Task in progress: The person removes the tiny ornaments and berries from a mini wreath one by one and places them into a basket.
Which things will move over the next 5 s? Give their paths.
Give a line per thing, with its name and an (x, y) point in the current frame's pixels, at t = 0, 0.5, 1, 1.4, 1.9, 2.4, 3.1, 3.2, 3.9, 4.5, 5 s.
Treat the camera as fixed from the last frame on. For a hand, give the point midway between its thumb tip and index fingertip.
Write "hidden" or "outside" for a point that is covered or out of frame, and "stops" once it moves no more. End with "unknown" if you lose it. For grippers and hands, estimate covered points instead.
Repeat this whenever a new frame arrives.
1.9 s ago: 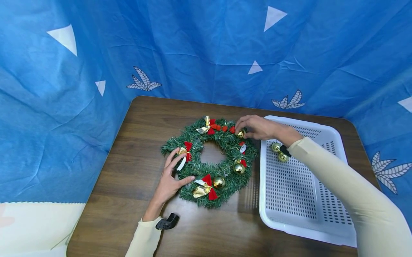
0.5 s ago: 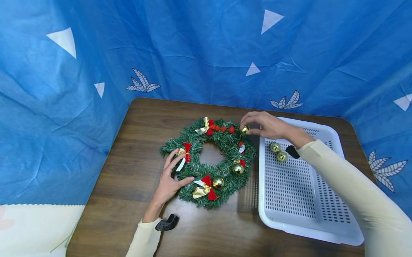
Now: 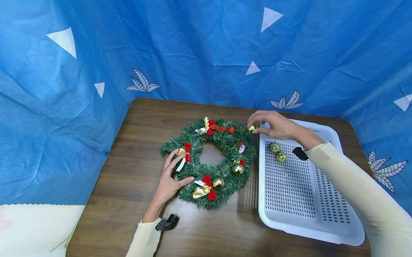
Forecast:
gold ball ornament: (252, 128) (263, 127) (272, 128) (283, 132) (291, 139) (295, 144) (299, 150) stops
right hand: (251, 131) (263, 127) (275, 128) (285, 132) (293, 141) (296, 145) (299, 146) (299, 146) (296, 146) (288, 145) (279, 146)

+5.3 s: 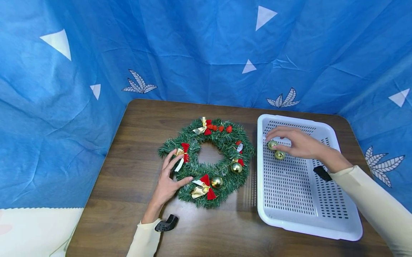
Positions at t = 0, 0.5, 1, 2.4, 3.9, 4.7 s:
gold ball ornament: (236, 168) (236, 168) (236, 168) (236, 168) (246, 156) (260, 150)
right hand: (270, 146) (258, 152) (247, 157) (235, 173) (246, 159) (262, 153)

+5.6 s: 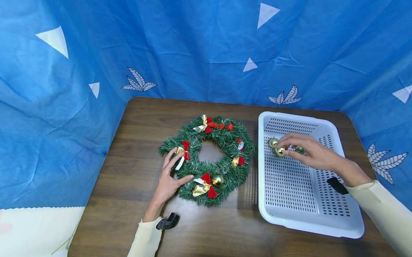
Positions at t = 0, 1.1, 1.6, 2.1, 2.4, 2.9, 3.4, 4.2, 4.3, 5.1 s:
gold ball ornament: (280, 151) (295, 157) (297, 158) (287, 168) stops
right hand: (282, 152) (294, 160) (296, 162) (297, 160) (295, 158) (290, 153) (279, 153) (267, 155) (266, 155) (249, 163)

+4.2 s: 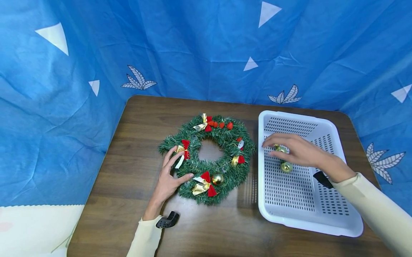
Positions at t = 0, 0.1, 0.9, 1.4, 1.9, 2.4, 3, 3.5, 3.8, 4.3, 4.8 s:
gold ball ornament: (218, 179) (218, 179) (218, 179) (218, 179) (218, 179) (218, 179) (219, 179) (219, 179) (220, 178) (222, 173) (227, 164)
right hand: (267, 154) (266, 154) (249, 162) (237, 169) (229, 176) (220, 183) (218, 187) (217, 186) (218, 185) (220, 180) (227, 169)

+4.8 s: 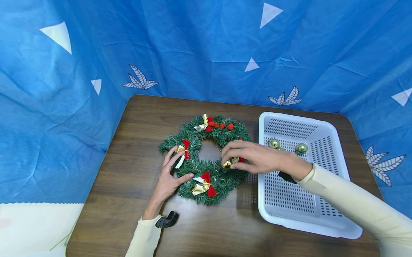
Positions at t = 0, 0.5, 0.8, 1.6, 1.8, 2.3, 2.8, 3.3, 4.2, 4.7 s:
gold ball ornament: (227, 164) (237, 158) (248, 156) (277, 150) (283, 151) (297, 153) (306, 156) (299, 168) stops
right hand: (227, 169) (239, 162) (250, 159) (280, 152) (286, 153) (300, 154) (308, 160) (306, 158) (273, 138) (252, 135)

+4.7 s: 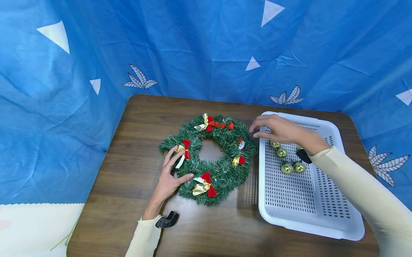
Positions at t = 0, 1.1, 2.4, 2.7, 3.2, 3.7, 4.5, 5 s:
small red berry: (240, 141) (240, 140) (241, 141) (241, 140) (241, 140) (241, 140) (246, 136) (262, 136)
right hand: (253, 136) (238, 143) (240, 142) (239, 143) (239, 143) (239, 141) (245, 136) (263, 136)

